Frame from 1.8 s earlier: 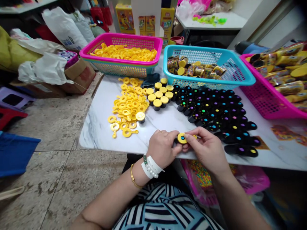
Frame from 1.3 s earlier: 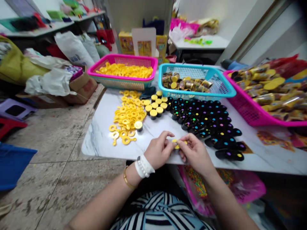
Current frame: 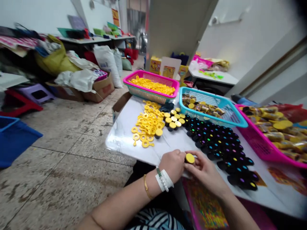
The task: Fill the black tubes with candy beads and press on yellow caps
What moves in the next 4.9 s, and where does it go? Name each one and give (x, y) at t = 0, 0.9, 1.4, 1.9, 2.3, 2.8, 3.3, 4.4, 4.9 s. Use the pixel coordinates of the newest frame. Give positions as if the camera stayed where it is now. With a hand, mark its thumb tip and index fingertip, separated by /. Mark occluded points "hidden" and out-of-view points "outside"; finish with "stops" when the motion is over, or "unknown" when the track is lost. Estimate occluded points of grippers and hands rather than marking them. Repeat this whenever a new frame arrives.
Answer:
black tube with blue bead: (188, 161) (174, 136) stops
yellow flip cap: (190, 158) (168, 126) stops
black tube with purple bead: hidden hidden hidden (193, 148) (184, 158) hidden hidden (186, 157) (174, 137)
yellow flip cap: (145, 144) (183, 158) (199, 170) (205, 169) (191, 156) (190, 154) (190, 156) (187, 153) (175, 134)
left hand: (186, 165)/(185, 160) (178, 157)/(184, 156) (204, 148)/(199, 139) (194, 151)/(192, 146) (186, 163)/(186, 155) (191, 156)/(195, 158) (192, 157)/(194, 161) (184, 163)/(185, 155) (140, 167)/(146, 156)
right hand: (184, 161)/(186, 155) (185, 164)/(183, 155) (197, 172)/(199, 163) (203, 172)/(202, 164) (191, 159)/(188, 150) (191, 159)/(187, 152) (196, 161)/(191, 155) (184, 155)/(186, 156) (172, 135)/(173, 136)

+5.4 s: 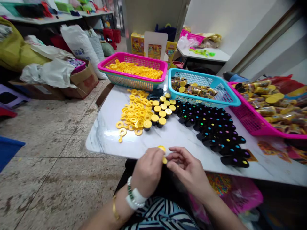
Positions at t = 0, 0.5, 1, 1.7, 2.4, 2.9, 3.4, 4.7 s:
black tube with green bead: hidden (182, 120) (177, 137) (173, 142) (170, 139) (170, 139) (170, 140) (170, 144)
yellow flip cap: (162, 151) (188, 151) (185, 157) (174, 172) (165, 184) (173, 167) (179, 146) (174, 143)
left hand: (159, 159)/(164, 154) (184, 124)/(180, 116) (178, 139)/(178, 134) (174, 146)/(173, 138) (167, 189)/(167, 183) (170, 172)/(174, 169) (172, 147)/(170, 135) (173, 147)/(174, 142)
right hand: (170, 159)/(171, 150) (188, 154)/(190, 156) (191, 154)/(190, 158) (186, 170)/(182, 164) (184, 148)/(186, 153) (184, 175)/(183, 174) (182, 146)/(186, 152) (174, 137)/(177, 139)

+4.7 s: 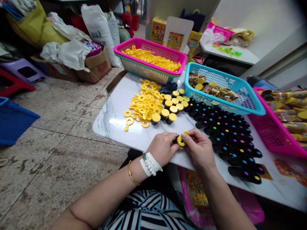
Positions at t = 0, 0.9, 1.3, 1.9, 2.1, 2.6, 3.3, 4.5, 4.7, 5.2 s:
black tube with green bead: (176, 141) (178, 141) (178, 143) (178, 139) (168, 125) stops
yellow flip cap: (181, 141) (183, 140) (182, 142) (181, 136) (171, 121) stops
black tube: hidden hidden hidden hidden hidden (200, 125) (189, 132) (178, 142) (178, 142) (177, 139)
yellow flip cap: (130, 121) (130, 121) (130, 121) (130, 121) (130, 121) (125, 127) (154, 142) (182, 142) (182, 142) (182, 140)
left hand: (179, 144)/(181, 140) (184, 145)/(182, 135) (183, 146)/(182, 140) (174, 147)/(176, 137) (168, 145)/(169, 129) (128, 128)/(127, 124) (147, 146)/(150, 146) (181, 146)/(182, 140) (180, 147)/(181, 141) (185, 143)/(181, 144)
right hand: (183, 135)/(186, 138) (183, 134)/(185, 134) (182, 137)/(186, 138) (174, 141)/(178, 136) (167, 129)/(175, 124) (202, 125)/(205, 123) (190, 135)/(193, 138) (183, 139)/(180, 136) (181, 138)/(182, 140) (182, 136)/(186, 141)

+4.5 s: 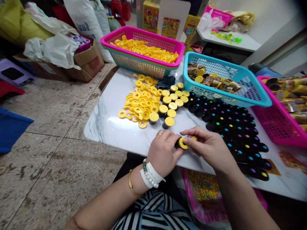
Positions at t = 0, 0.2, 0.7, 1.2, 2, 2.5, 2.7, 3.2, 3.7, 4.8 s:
black tube: (178, 143) (179, 144) (178, 140) (179, 143) (179, 146) (180, 137) (176, 121) stops
yellow flip cap: (184, 143) (183, 143) (183, 140) (185, 148) (184, 145) (185, 134) (179, 117) stops
yellow flip cap: hidden hidden hidden hidden hidden hidden hidden (142, 132) (167, 155) (218, 178)
yellow flip cap: hidden hidden hidden hidden hidden hidden hidden hidden (164, 143) (156, 133)
left hand: (182, 147)/(183, 140) (182, 148)/(182, 141) (187, 144)/(182, 145) (183, 138)/(183, 149) (186, 149)/(185, 144) (166, 144)/(166, 129) (142, 126)/(141, 118) (145, 134)/(144, 128) (164, 158)/(170, 148) (218, 142)/(217, 133)
right hand: (184, 140)/(181, 136) (182, 139)/(183, 140) (183, 137)/(187, 141) (185, 140)/(188, 142) (183, 141)/(186, 140) (179, 138)/(184, 135) (176, 124)/(180, 120) (194, 107)/(196, 102) (172, 160)/(167, 153) (220, 177)/(222, 181)

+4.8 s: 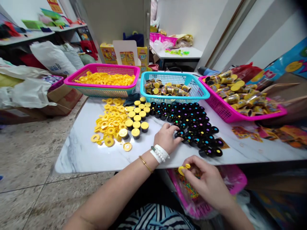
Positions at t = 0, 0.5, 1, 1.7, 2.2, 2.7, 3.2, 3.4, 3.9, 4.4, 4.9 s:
black tube with blue bead: (179, 134) (156, 155) (157, 156) (156, 159) (156, 161) (157, 162) (157, 161) (157, 162) (160, 162) (157, 168) (84, 152)
yellow flip cap: (183, 170) (159, 153) (160, 156) (158, 157) (156, 153) (158, 160) (159, 158) (159, 160) (160, 159) (158, 164) (87, 144)
left hand: (181, 139)/(179, 131) (158, 159)/(159, 151) (161, 153)/(161, 153) (160, 163)/(161, 160) (160, 158)/(161, 157) (160, 164)/(161, 154) (163, 164)/(161, 158) (162, 165)/(162, 160) (164, 168)/(161, 163) (158, 171)/(157, 163) (91, 147)/(88, 144)
right hand: (183, 168)/(186, 171) (158, 148)/(164, 151) (158, 148)/(165, 153) (157, 152)/(164, 155) (158, 151)/(164, 155) (158, 155)/(162, 156) (159, 154)/(161, 153) (157, 157)/(161, 155) (154, 161)/(162, 156) (159, 159)/(160, 156) (129, 157)/(130, 149)

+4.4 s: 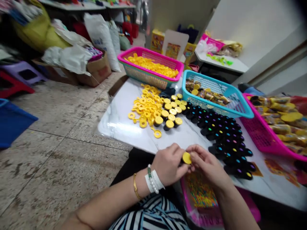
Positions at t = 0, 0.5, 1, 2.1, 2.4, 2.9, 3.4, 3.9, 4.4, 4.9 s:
black tube with blue bead: (183, 161) (123, 122) (135, 118) stops
yellow flip cap: (187, 158) (128, 116) (135, 113) stops
black tube with green bead: hidden hidden hidden (180, 148) (182, 148) (184, 150) (181, 150) (110, 124) (127, 111) (129, 109)
yellow flip cap: (157, 134) (157, 134) (189, 155) (185, 147) (185, 148) (187, 149) (184, 148) (113, 119) (128, 107) (129, 104)
left hand: (186, 164)/(185, 157) (130, 120)/(127, 117) (184, 141)/(190, 136) (181, 152)/(182, 148) (190, 151)/(186, 148) (189, 155)/(189, 144) (188, 155)/(188, 151) (119, 123)/(114, 119) (133, 118)/(125, 100) (135, 135)/(134, 120)
right hand: (191, 153)/(187, 152) (161, 141)/(162, 135) (189, 156)/(185, 156) (188, 142)/(190, 144) (188, 143)/(190, 145) (194, 144)/(191, 149) (185, 146)/(186, 145) (185, 151)/(182, 149) (182, 151)/(181, 146) (222, 150)/(224, 143)

